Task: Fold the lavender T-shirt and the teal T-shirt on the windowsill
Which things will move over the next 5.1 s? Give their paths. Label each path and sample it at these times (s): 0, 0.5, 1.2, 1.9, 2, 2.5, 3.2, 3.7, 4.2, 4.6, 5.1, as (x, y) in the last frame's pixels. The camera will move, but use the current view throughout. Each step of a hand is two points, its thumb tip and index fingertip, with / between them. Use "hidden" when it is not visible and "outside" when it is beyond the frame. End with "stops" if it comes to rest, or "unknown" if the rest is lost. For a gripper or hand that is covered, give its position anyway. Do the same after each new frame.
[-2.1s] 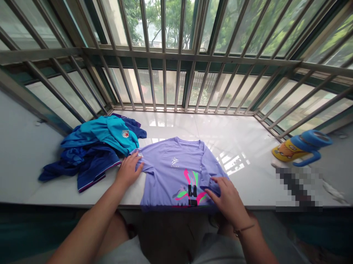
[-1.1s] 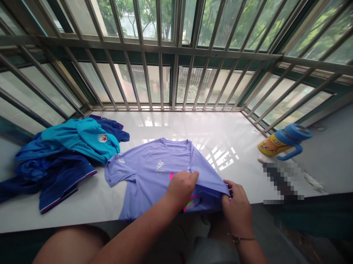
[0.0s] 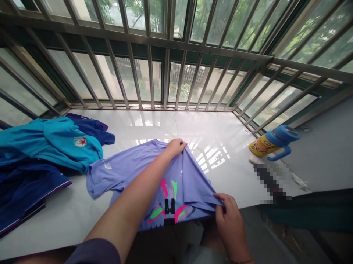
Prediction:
lavender T-shirt: (164, 183) (167, 184) (160, 177) (163, 185) (166, 187) (167, 185) (164, 183) (161, 183) (162, 182) (163, 180) (161, 182)
left hand: (187, 144)/(185, 147) (184, 146)/(187, 144) (186, 197)/(182, 199) (192, 165)/(194, 160) (189, 157)/(189, 150) (187, 155)/(186, 145) (171, 154)/(172, 145) (107, 172)/(103, 174) (145, 210)/(147, 195) (125, 196)/(131, 189) (111, 196)/(121, 190)
right hand: (221, 203)/(214, 196) (209, 210)/(204, 205) (214, 186)/(210, 184) (208, 185)/(203, 181) (209, 183)/(205, 181) (214, 184)/(213, 182) (176, 203)/(178, 183) (178, 202)/(179, 183) (170, 198)/(164, 184) (162, 191)/(158, 192) (167, 190)/(165, 190)

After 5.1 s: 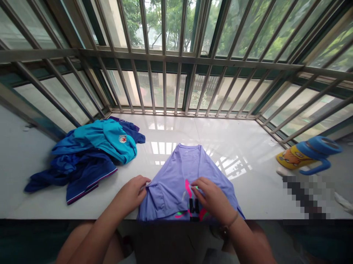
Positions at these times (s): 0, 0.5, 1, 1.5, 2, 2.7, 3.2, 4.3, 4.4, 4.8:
lavender T-shirt: (186, 180) (190, 185) (189, 188) (186, 174) (184, 185) (184, 185) (191, 178) (186, 180) (182, 180) (169, 179)
left hand: (146, 186)/(152, 183) (177, 150)/(182, 149) (176, 145)/(172, 142) (172, 119)/(169, 118) (159, 185)/(160, 187) (164, 146)/(162, 145) (157, 158)/(159, 158) (131, 164)/(129, 162) stops
right hand: (193, 188)/(191, 188) (206, 151)/(205, 152) (200, 145)/(202, 148) (205, 120)/(207, 122) (213, 190)/(210, 191) (209, 151)/(207, 150) (224, 163)/(219, 161) (221, 172)/(225, 171) (208, 168)/(212, 164) (145, 195)/(138, 189)

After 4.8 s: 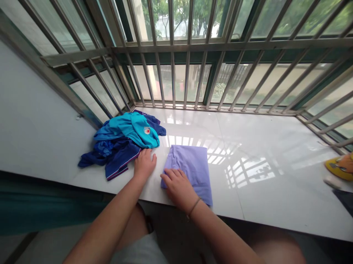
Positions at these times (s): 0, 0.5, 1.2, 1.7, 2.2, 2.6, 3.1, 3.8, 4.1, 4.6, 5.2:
left hand: (153, 154)/(152, 151) (154, 154)/(152, 151) (173, 144)/(171, 148) (170, 141)/(168, 147) (172, 139)/(169, 145) (173, 142)/(171, 147) (173, 143)/(173, 145) (170, 141)/(170, 143) (174, 141)/(172, 142) (173, 141)/(171, 145) (169, 139)/(169, 144)
right hand: (167, 183)/(161, 176) (165, 199)/(162, 197) (200, 151)/(200, 148) (202, 149)/(203, 151) (205, 149)/(204, 150) (202, 149)/(203, 150) (202, 149)/(202, 150) (204, 148)/(204, 150) stops

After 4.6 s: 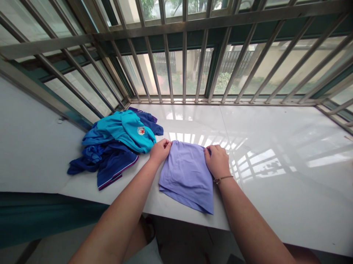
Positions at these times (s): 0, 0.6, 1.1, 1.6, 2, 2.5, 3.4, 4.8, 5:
lavender T-shirt: (187, 175) (186, 174) (189, 173) (189, 172) (185, 176) (186, 173) (189, 179) (288, 149) (292, 150)
right hand: (206, 150)/(206, 150) (206, 150)/(206, 149) (165, 182)/(167, 184) (167, 196)/(170, 196) (186, 167)/(186, 158) (197, 204)/(194, 184) (204, 154)/(208, 147) (308, 136)/(325, 137) (253, 162)/(256, 153)

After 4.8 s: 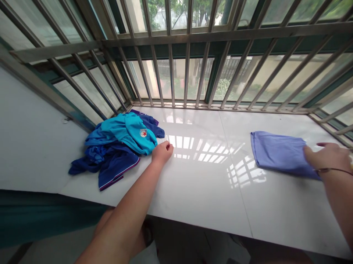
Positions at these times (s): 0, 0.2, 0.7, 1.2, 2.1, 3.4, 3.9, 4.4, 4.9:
lavender T-shirt: (282, 154) (292, 156) stops
teal T-shirt: (127, 131) (127, 131) (127, 131) (127, 131) (164, 173) outside (204, 256) (214, 207) (199, 181)
left hand: (170, 146)/(170, 150) (170, 146)/(170, 150) (169, 145)/(169, 148) (165, 167)/(163, 168) (203, 222)/(207, 224) unknown
right hand: (301, 143)/(317, 144) (250, 166)/(253, 157) (219, 198)/(218, 186) (221, 199)/(217, 186) (222, 200)/(217, 187) outside unknown

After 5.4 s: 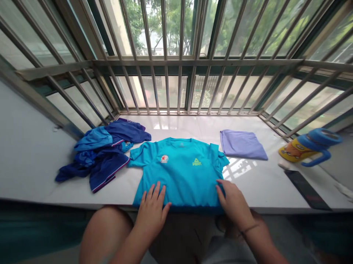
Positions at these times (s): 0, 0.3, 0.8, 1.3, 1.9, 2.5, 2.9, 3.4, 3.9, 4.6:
left hand: (166, 199)/(166, 186) (195, 165)/(195, 159) (196, 148)/(195, 141) (190, 146)/(193, 139) (195, 146)/(194, 142) (192, 147)/(194, 141) (191, 147)/(194, 142) (202, 161)/(201, 157) (198, 180)/(198, 181) (188, 172)/(189, 167)
right hand: (217, 185)/(216, 179) (221, 157)/(228, 154) (236, 160)/(236, 162) (206, 179)/(205, 180) (216, 176)/(212, 171) (222, 172)/(222, 171) (212, 177)/(213, 175) (218, 175)/(217, 170) (223, 172)/(222, 170) (214, 180)/(214, 180)

